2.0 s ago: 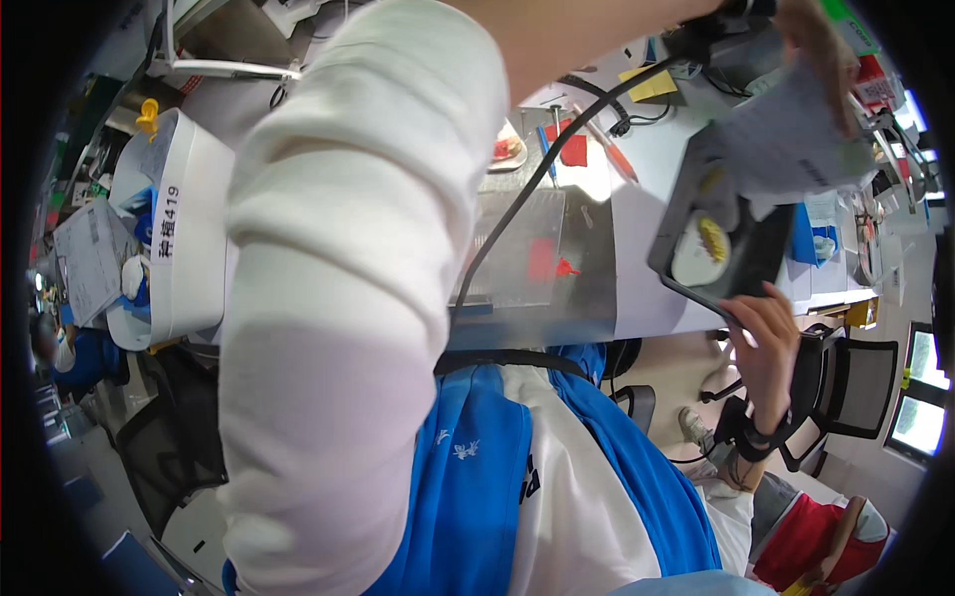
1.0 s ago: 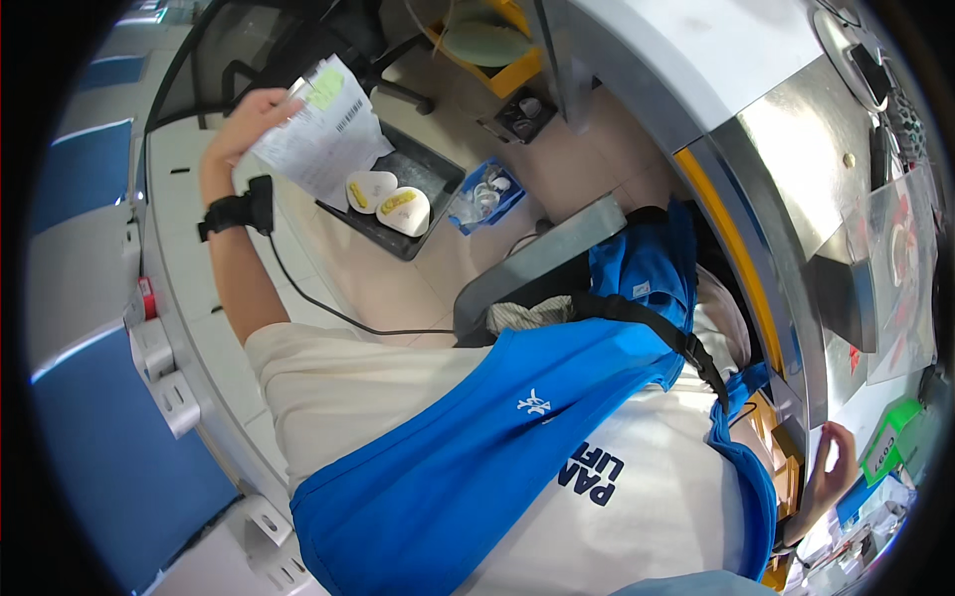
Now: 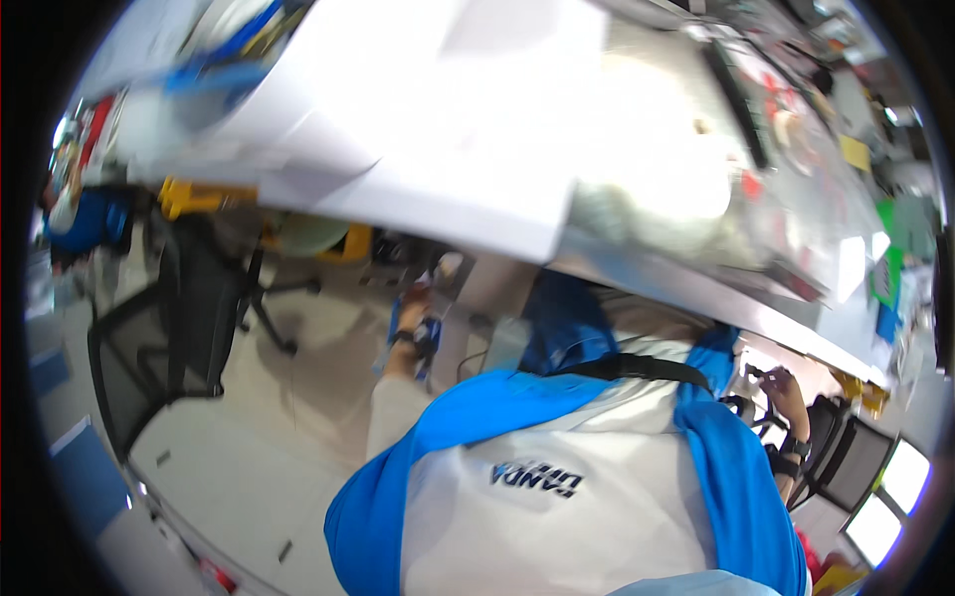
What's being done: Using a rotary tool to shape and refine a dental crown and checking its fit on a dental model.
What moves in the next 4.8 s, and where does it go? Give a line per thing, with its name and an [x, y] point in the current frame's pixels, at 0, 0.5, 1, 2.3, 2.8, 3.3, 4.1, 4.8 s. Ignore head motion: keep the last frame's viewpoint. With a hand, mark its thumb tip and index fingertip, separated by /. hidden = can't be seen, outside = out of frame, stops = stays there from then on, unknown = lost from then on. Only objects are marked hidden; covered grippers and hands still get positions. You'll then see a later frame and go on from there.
black rotary handpiece: hidden [776, 111] [732, 134] [900, 240] [872, 226] [885, 222] [894, 254] [898, 256]
small dental crown: hidden hidden hidden hidden [843, 173] [865, 195] [862, 177] [869, 183]
left hand: [419, 288]/[421, 285] [648, 324]/[663, 304] [712, 109]/[738, 113] [793, 140]/[792, 129] [834, 179]/[849, 162] [865, 197]/[868, 186] [863, 186]/[856, 164] [869, 188]/[851, 138]
right hand: [766, 384]/[763, 376] [866, 274]/[865, 275] [864, 223]/[860, 225] [899, 227]/[890, 206] [849, 194]/[856, 184] [870, 199]/[877, 194] [889, 229]/[880, 213] [891, 230]/[880, 226]

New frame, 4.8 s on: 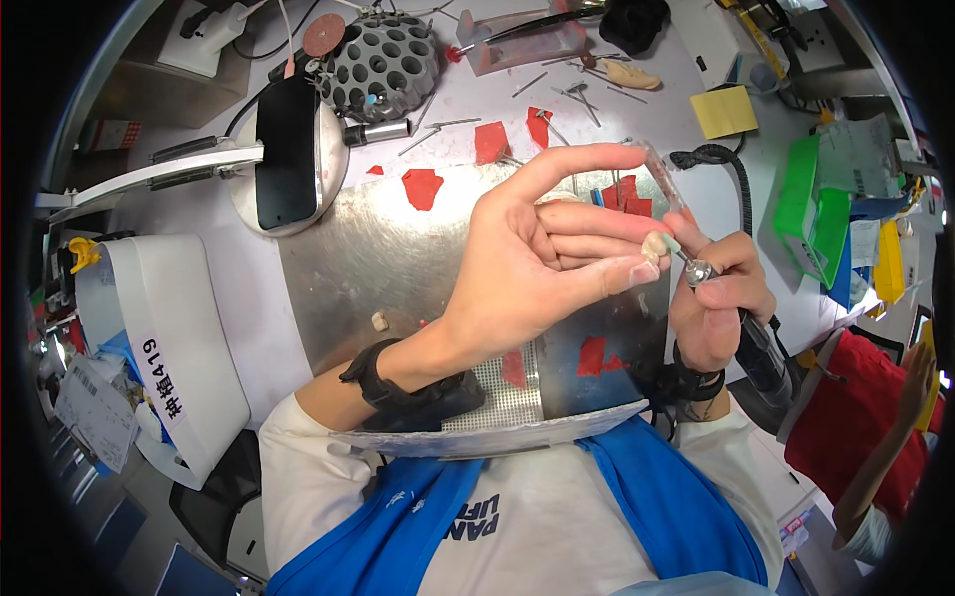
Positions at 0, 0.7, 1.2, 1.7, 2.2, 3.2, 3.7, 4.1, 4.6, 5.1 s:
black rotary handpiece: [746, 331] [738, 356] [740, 353] [746, 349] [742, 347] [744, 348] [746, 351] [741, 360] [736, 358] [736, 365]
small dental crown: [655, 246] [665, 266] [665, 273] [668, 275] [661, 278] [662, 275] [666, 272] [666, 276] [652, 274] [646, 276]
left hand: [641, 271]/[624, 155] [648, 290]/[621, 156] [647, 290]/[591, 128] [652, 294]/[588, 112] [636, 289]/[601, 118] [647, 298]/[582, 122] [644, 295]/[591, 133] [648, 300]/[591, 129] [642, 293]/[574, 90] [627, 284]/[595, 77]
right hand: [715, 310]/[693, 302] [712, 330]/[702, 334] [695, 336]/[694, 337] [710, 347]/[705, 345] [700, 322]/[698, 330] [708, 325]/[705, 335] [706, 332]/[700, 342] [699, 343]/[701, 345] [694, 338]/[693, 343] [687, 338]/[693, 356]

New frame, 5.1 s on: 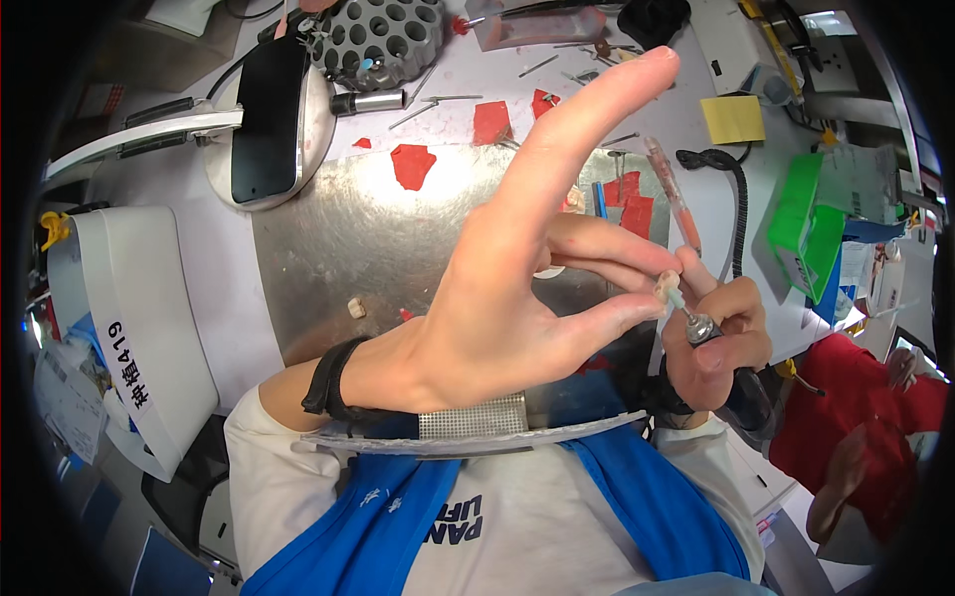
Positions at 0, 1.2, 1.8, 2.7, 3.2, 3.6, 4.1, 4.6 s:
black rotary handpiece: [734, 377] [743, 383] [742, 383] [735, 371] [733, 364] [732, 366] [726, 372] [719, 364]
small dental crown: [667, 285] [661, 282] [659, 286] [637, 272] [633, 242] [635, 234] [631, 241] [613, 235]
left hand: [637, 288]/[642, 62] [635, 284]/[705, 62] [636, 297]/[631, 66] [630, 292]/[580, 117] [626, 272]/[588, 135] [627, 263]/[598, 148] [622, 264]/[605, 161] [612, 262]/[589, 158]
right hand: [687, 346]/[692, 365] [690, 349]/[693, 352] [689, 349]/[688, 356] [680, 328]/[668, 325] [691, 314]/[670, 301] [689, 308]/[676, 294] [680, 317]/[666, 303] [677, 317]/[660, 305]

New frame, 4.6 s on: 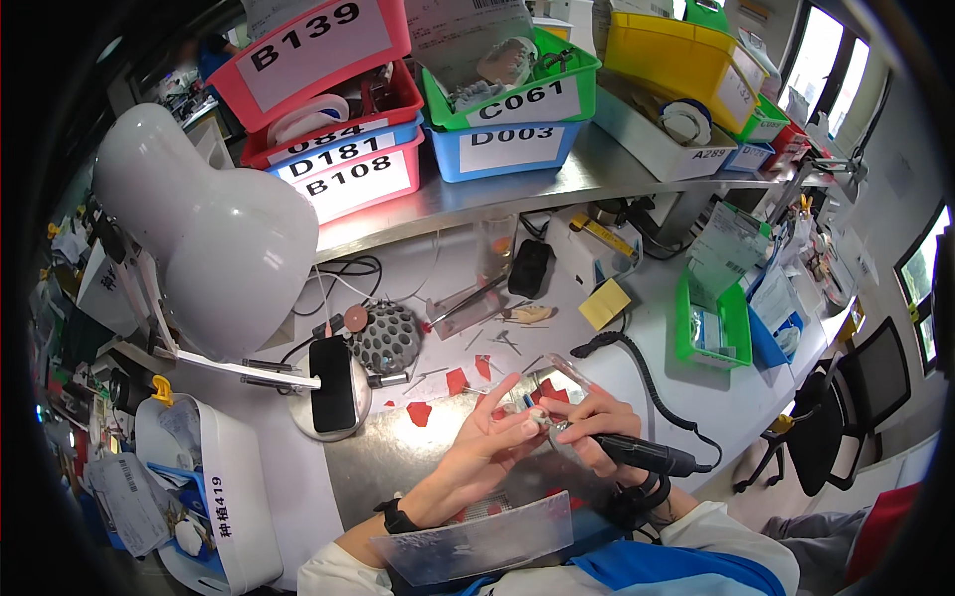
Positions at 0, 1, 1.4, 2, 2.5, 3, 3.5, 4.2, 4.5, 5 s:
black rotary handpiece: [627, 450] [666, 386] [591, 419] [569, 401] [571, 404] [561, 416] [563, 419] [546, 416] [571, 422] [563, 425]
yellow tray F018 F132: [686, 67] [686, 67] [686, 67] [686, 67] [670, 62] [646, 64] [646, 64] [646, 64] [611, 50] [591, 43]
white tray A289: [667, 139] [667, 139] [667, 139] [655, 138] [659, 159] [637, 158] stops
green tray C089: [764, 122] [764, 122] [764, 122] [764, 122] [764, 122] [751, 108] [744, 99] [682, 85] [721, 101] [721, 101]
left hand: [529, 426]/[514, 381] [527, 396]/[540, 394] [588, 382]/[595, 385] [553, 342]/[566, 349] [564, 349]/[576, 349] [551, 357]/[562, 361] [556, 354]/[567, 361] [550, 354]/[565, 358] [564, 359]/[578, 366] [560, 364]/[572, 366]
right hand: [579, 438]/[565, 436] [610, 399]/[609, 422] [615, 420]/[611, 407] [652, 167]/[670, 140] [630, 174]/[640, 150] [721, 111]/[732, 90] [703, 107]/[706, 94] [678, 107]/[678, 78] [684, 65]/[679, 24] [658, 32]/outside

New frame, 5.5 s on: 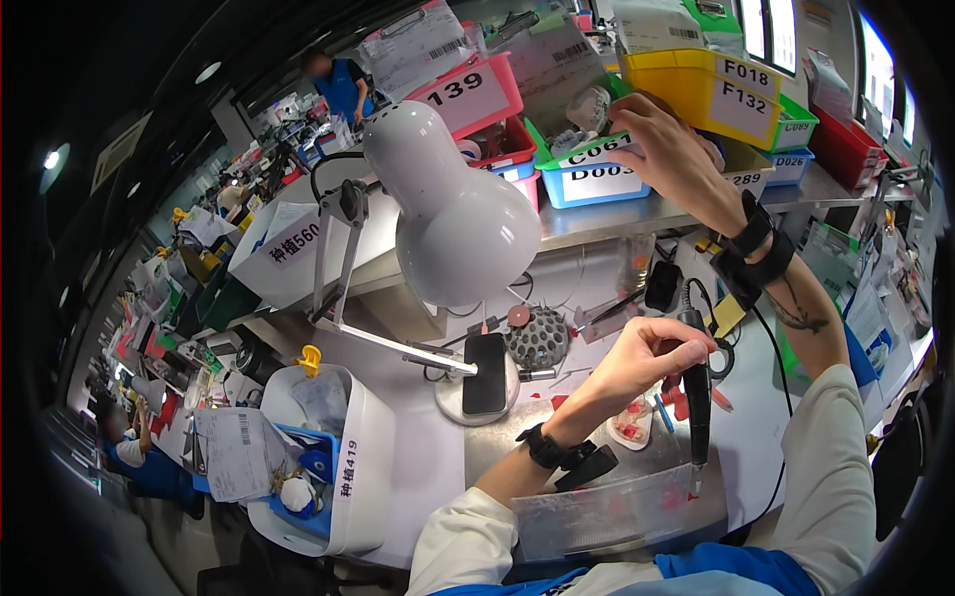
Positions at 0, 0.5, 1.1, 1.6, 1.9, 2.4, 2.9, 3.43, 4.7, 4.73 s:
black rotary handpiece: [697, 396] [696, 398] [694, 398] [684, 376] [667, 364] [642, 346] [635, 352] [641, 363] stops
small dental crown: hidden hidden hidden hidden hidden hidden [627, 297] [629, 312] [630, 323] [632, 324]
green tray C061 with order sheet: [585, 131] [593, 126] [606, 127] [638, 163] [710, 274] [790, 407] [773, 434] [782, 420] stops
dental model with yellow teeth on metal articulator: hidden hidden [769, 442] [769, 442] [769, 442] [769, 442] [769, 442] [769, 442] [796, 418] [796, 419]
left hand: [700, 347]/[710, 351] [700, 349]/[711, 351] [701, 347]/[710, 353] [686, 325]/[694, 335] [659, 315]/[666, 310] [630, 289]/[641, 296] [617, 280]/[634, 290] [625, 295]/[638, 304] [625, 305]/[636, 314] [625, 304]/[637, 314]
right hand: [612, 153]/[615, 124] [624, 149]/[636, 127] [654, 174]/[668, 155] [701, 233]/[717, 219] [754, 349]/[777, 345] [802, 476]/[809, 482] [777, 492]/[784, 487] [788, 460]/[795, 429] [781, 441]/[798, 406] [782, 441]/[799, 406]

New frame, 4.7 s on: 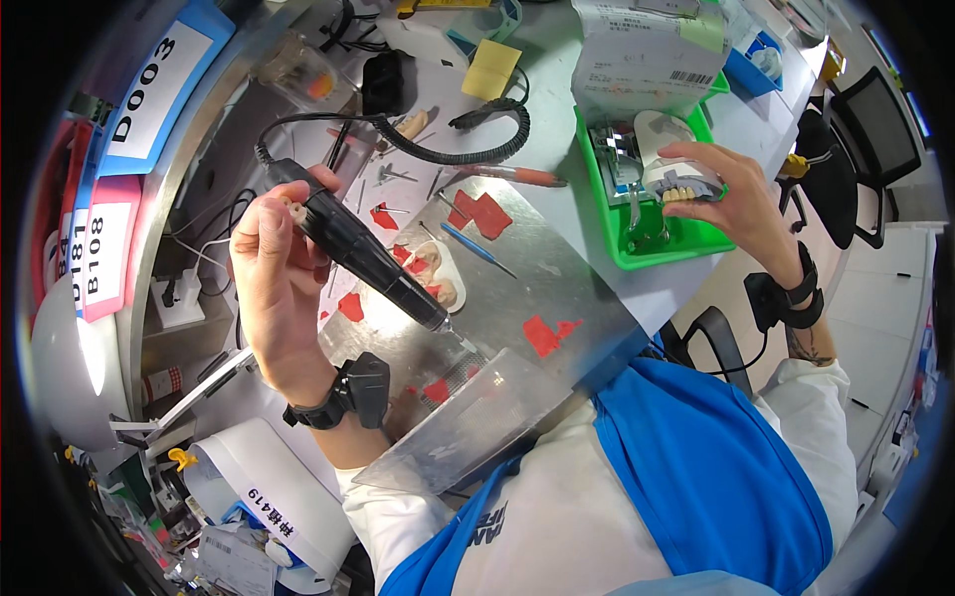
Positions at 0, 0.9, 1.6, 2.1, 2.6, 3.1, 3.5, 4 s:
dental model with yellow teeth on metal articulator: [680, 182] [635, 239] [607, 241] [602, 245] [599, 243] [587, 248] [587, 258] [584, 273]
right hand: [670, 211]/[676, 154] [628, 293]/[645, 190] [602, 294]/[610, 199] [601, 296]/[606, 204] [602, 299]/[604, 205] [611, 249]/[574, 179] [629, 259]/[571, 182] [653, 247]/[566, 185]

